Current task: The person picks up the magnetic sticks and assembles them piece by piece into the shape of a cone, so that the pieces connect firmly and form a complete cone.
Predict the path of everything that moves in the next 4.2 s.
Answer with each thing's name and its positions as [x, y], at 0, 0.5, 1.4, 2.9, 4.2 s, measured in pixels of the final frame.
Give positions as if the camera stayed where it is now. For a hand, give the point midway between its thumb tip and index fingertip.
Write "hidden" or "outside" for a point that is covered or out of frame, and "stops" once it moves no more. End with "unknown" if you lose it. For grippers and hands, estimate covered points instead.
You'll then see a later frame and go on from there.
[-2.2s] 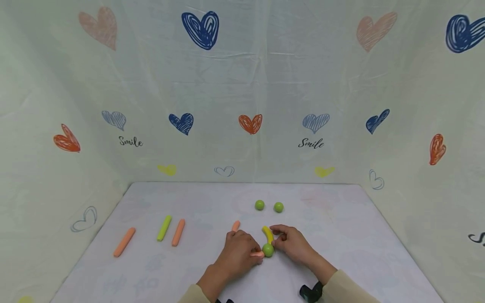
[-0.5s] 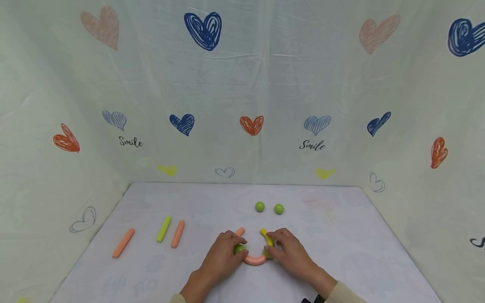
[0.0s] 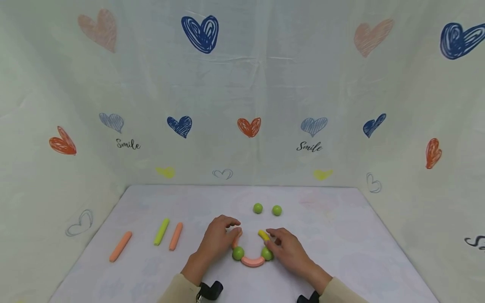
green magnetic ball: [258, 208] [258, 208] [258, 208] [250, 227] [251, 232]
left hand: [237, 230] [242, 216] [256, 211] [250, 230] [253, 235]

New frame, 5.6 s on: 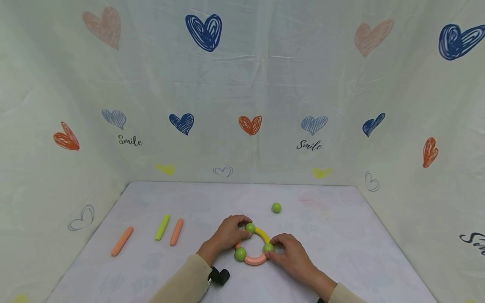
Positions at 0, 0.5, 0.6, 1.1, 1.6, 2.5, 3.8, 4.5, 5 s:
curved pink magnetic stick: [256, 261] [260, 259] [262, 259] [266, 258] stops
green magnetic ball: [268, 249] [270, 245] [271, 245] [271, 241] stops
green magnetic ball: [240, 253] [244, 255] [246, 256] [250, 260] stops
straight pink magnetic stick: [177, 232] [177, 232] [177, 232] [177, 232] [177, 232] [178, 227] [186, 233] [189, 226] [193, 221]
left hand: [250, 231] [249, 231] [249, 231] [245, 234] [239, 234] [177, 227] [181, 236] [183, 229] [189, 226]
right hand: [265, 252] [268, 249] [268, 248] [268, 244] stops

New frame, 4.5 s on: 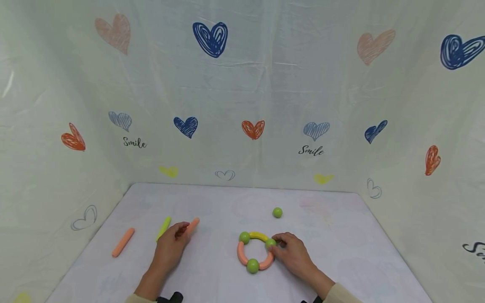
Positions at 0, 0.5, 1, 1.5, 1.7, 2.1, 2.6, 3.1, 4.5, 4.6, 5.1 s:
curved pink magnetic stick: [268, 263] [268, 263] [268, 263] [268, 263] [268, 263] [268, 263] [268, 263] [265, 263] [265, 263] [265, 263] [257, 264]
curved pink magnetic stick: [241, 253] [241, 253] [241, 253] [241, 253] [241, 253] [241, 253] [241, 253] [241, 254] [240, 253] [241, 255] [241, 239]
green magnetic ball: [252, 266] [252, 266] [252, 266] [252, 266] [252, 266] [252, 266] [252, 266] [250, 265] [250, 267] [250, 264] [242, 258]
straight pink magnetic stick: [190, 228] [194, 224] [209, 224] [235, 222] [242, 223] [245, 224] [246, 225] [247, 226] [247, 224] [247, 224] [253, 221]
left hand: [184, 231] [191, 228] [207, 228] [232, 226] [239, 227] [243, 229] [244, 234] [244, 234] [249, 259] [251, 265] [244, 262]

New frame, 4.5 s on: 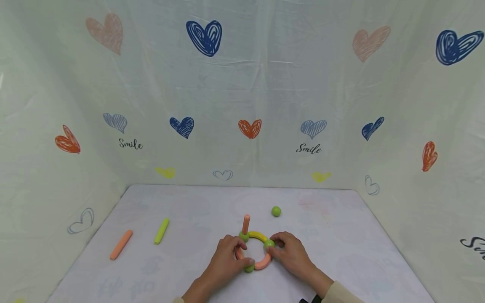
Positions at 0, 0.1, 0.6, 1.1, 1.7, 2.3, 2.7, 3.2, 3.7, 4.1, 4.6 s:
curved pink magnetic stick: [264, 263] [264, 263] [256, 264] [241, 262] stops
curved pink magnetic stick: [239, 253] [240, 255] [239, 239] [242, 234] stops
green magnetic ball: [269, 246] [269, 246] [268, 251] [257, 262] stops
green magnetic ball: [249, 267] [249, 263] [241, 258] [233, 247] stops
green magnetic ball: [244, 236] [244, 236] [249, 232] [255, 235] stops
straight pink magnetic stick: [246, 224] [245, 224] [251, 221] [258, 224] stops
straight lime magnetic stick: [162, 231] [162, 231] [162, 231] [162, 231] [162, 231] [162, 231] [162, 230] [167, 229] [167, 232] [169, 225] [195, 221]
left hand: [247, 259] [250, 265] [243, 261] [231, 249] [230, 248] [170, 226] [158, 228] [157, 231] [161, 235] [165, 228] [190, 226]
right hand: [266, 248] [266, 248] [263, 254] [256, 265] stops

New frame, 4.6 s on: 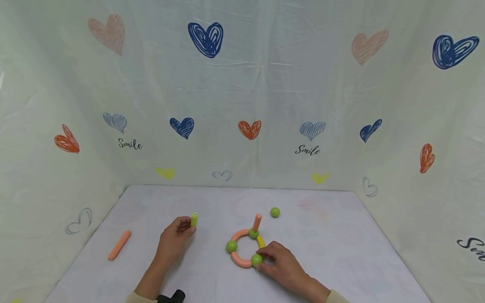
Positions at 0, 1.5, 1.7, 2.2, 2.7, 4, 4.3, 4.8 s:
curved yellow magnetic stick: [261, 242] [261, 242] [262, 243] [261, 249] [260, 256] [251, 260] stops
curved pink magnetic stick: [239, 262] [239, 262] [239, 261] [233, 258] [234, 258] [230, 243] stops
curved pink magnetic stick: [240, 234] [240, 234] [242, 233] [245, 233] [246, 234] [251, 232] stops
green magnetic ball: [257, 261] [257, 261] [256, 262] [248, 265] [247, 264] [235, 258] stops
green magnetic ball: [231, 247] [232, 245] [233, 245] [233, 241] [233, 240] [237, 231] stops
green magnetic ball: [253, 234] [253, 234] [255, 235] [258, 239] [259, 240] [258, 246] stops
straight pink magnetic stick: [257, 223] [257, 223] [259, 224] [261, 228] [262, 229] [262, 236] stops
straight lime magnetic stick: [194, 221] [231, 233] [232, 232] [232, 228] [233, 227] [239, 218] stops
left hand: [189, 227] [231, 241] [232, 241] [229, 238] [229, 240] [216, 228] [174, 225] [114, 236]
right hand: [253, 263] [253, 265] [252, 266] [250, 269] [263, 242] [256, 248] stops

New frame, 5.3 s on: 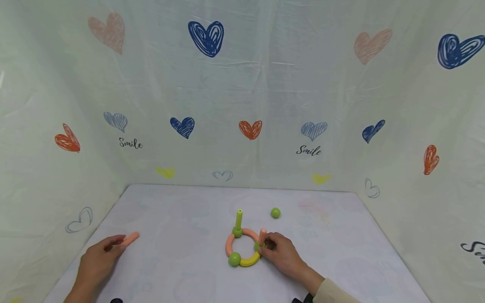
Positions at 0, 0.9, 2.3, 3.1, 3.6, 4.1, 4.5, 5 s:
curved pink magnetic stick: [229, 244] [229, 244] [229, 244] [229, 244] [235, 234] stops
green magnetic ball: [234, 259] [234, 259] [234, 259] [236, 260] [232, 255] [231, 250] stops
green magnetic ball: [237, 231] [237, 231] [237, 231] [237, 231] [242, 230] [246, 229] stops
straight lime magnetic stick: [239, 219] [239, 219] [239, 219] [239, 219] [243, 217] [249, 216] stops
straight pink magnetic stick: [127, 242] [131, 240] [219, 240] [235, 247] [232, 244] [231, 237] stops
left hand: [117, 243] [124, 239] [219, 243] [234, 256] [231, 255] [230, 247] stops
right hand: [256, 249] [256, 249] [256, 248] [256, 247] [257, 253] [258, 257] [265, 248] [280, 222]

